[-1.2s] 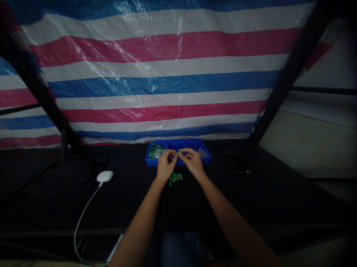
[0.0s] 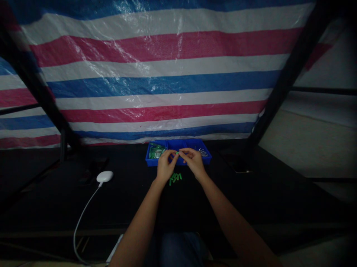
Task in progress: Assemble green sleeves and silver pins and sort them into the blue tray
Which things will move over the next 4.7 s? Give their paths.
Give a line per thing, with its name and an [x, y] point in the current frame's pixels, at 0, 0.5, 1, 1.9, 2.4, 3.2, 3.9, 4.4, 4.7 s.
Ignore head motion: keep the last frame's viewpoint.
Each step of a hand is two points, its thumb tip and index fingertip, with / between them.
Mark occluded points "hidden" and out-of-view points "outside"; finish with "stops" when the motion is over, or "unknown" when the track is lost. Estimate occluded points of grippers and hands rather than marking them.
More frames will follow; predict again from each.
left hand: [178, 155]/[178, 154] [177, 154]/[177, 152] [177, 154]/[178, 153] [178, 154]/[179, 155] [178, 156]/[178, 155] [176, 156]/[177, 154] [171, 152]/[170, 150] stops
right hand: [179, 153]/[179, 151] [179, 154]/[180, 154] [177, 156]/[177, 154] [180, 154]/[179, 152] [183, 151]/[182, 150] [185, 153]/[182, 153] [181, 180]/[178, 173] [179, 177]/[177, 175] [180, 176]/[175, 175]

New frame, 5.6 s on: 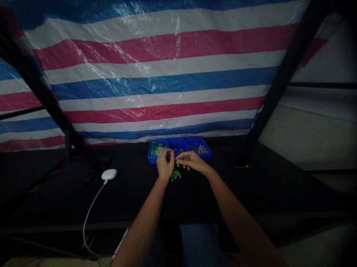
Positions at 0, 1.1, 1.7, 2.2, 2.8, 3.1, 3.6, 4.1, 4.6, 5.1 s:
green sleeve: [177, 164] [177, 162] [177, 162] [175, 161] [177, 147] [177, 149] [178, 150] stops
left hand: [173, 153]/[174, 152] [179, 165]/[176, 166] [179, 166]/[177, 167] [176, 163]/[176, 161] [178, 149]/[179, 148] [178, 152]/[178, 152] [178, 153]/[179, 152] [180, 154]/[180, 153] [177, 153]/[178, 153] [176, 153]/[177, 151]
right hand: [178, 162]/[175, 161] [178, 162]/[179, 159] [178, 164]/[178, 160] [175, 162]/[175, 159] [178, 147]/[178, 146] [178, 149]/[178, 148] [180, 152]/[179, 152] stops

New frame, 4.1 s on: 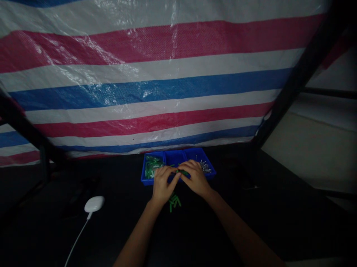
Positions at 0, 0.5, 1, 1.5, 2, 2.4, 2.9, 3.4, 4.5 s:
green sleeve: hidden hidden hidden hidden hidden hidden hidden [173, 195] [178, 170]
left hand: [179, 175]/[179, 172] [176, 173]/[176, 171] [175, 172]/[176, 169] [177, 174]/[178, 171] [167, 167]/[168, 164] [168, 168]/[169, 165] [164, 172]/[168, 167] [167, 170]/[167, 166] [177, 174]/[178, 171]
right hand: [179, 173]/[177, 171] [180, 171]/[178, 169] [180, 171]/[178, 169] [181, 169]/[180, 168] [187, 169]/[186, 168] [187, 169]/[185, 168] [180, 187]/[176, 185] [176, 194]/[174, 195] [183, 172]/[180, 172]

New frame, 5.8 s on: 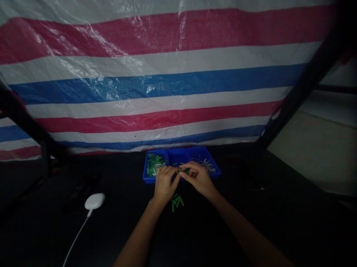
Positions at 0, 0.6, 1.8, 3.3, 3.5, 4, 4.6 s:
left hand: [180, 173]/[181, 172] [181, 172]/[181, 171] [182, 174]/[182, 171] [178, 171]/[180, 167] [174, 169]/[177, 166] [175, 169]/[177, 166] [171, 168]/[174, 165]
right hand: [181, 173]/[179, 167] [185, 168]/[183, 167] [183, 172]/[179, 169] [187, 167]/[185, 165] [189, 166]/[188, 165] [189, 168]/[189, 169] [183, 199]/[179, 195]

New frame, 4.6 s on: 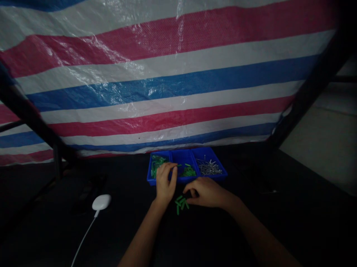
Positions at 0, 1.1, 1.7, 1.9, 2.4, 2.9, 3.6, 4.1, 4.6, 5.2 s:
green sleeve: [180, 198] [180, 189] [187, 169] [186, 171] [185, 171] [184, 172] [184, 173] [185, 172] stops
left hand: [175, 169]/[178, 166] [179, 170]/[181, 168] [186, 174]/[186, 172] [186, 176]/[187, 173] stops
right hand: [188, 202]/[184, 197] [182, 187]/[180, 190] [189, 169]/[189, 168] [188, 170]/[186, 170] [186, 175]/[184, 168] [186, 177]/[183, 171] [189, 174]/[187, 172] [185, 176]/[183, 174] [186, 177]/[183, 173] [189, 170]/[184, 167]

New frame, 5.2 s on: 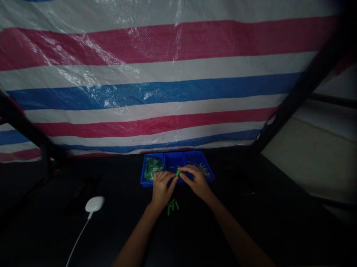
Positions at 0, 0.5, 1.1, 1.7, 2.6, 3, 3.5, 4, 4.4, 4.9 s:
green sleeve: [177, 205] [177, 205] [177, 205] [177, 205] [177, 205] [177, 204] [178, 204] [176, 185] [179, 171] [177, 175]
left hand: [177, 179]/[178, 177] [178, 180]/[179, 177] [177, 179]/[177, 176] [171, 175]/[170, 173] [166, 174]/[161, 177] [160, 175]/[155, 177] [159, 178]/[154, 177] [161, 177]/[156, 178] [172, 181]/[173, 183] [177, 179]/[177, 179]
right hand: [181, 174]/[177, 170] [180, 176]/[178, 173] [183, 174]/[181, 172] [183, 174]/[182, 174] [179, 211]/[174, 200] [180, 211]/[177, 204] [180, 209]/[178, 204] [178, 188]/[175, 187] [183, 175]/[180, 173] [181, 177]/[177, 171]

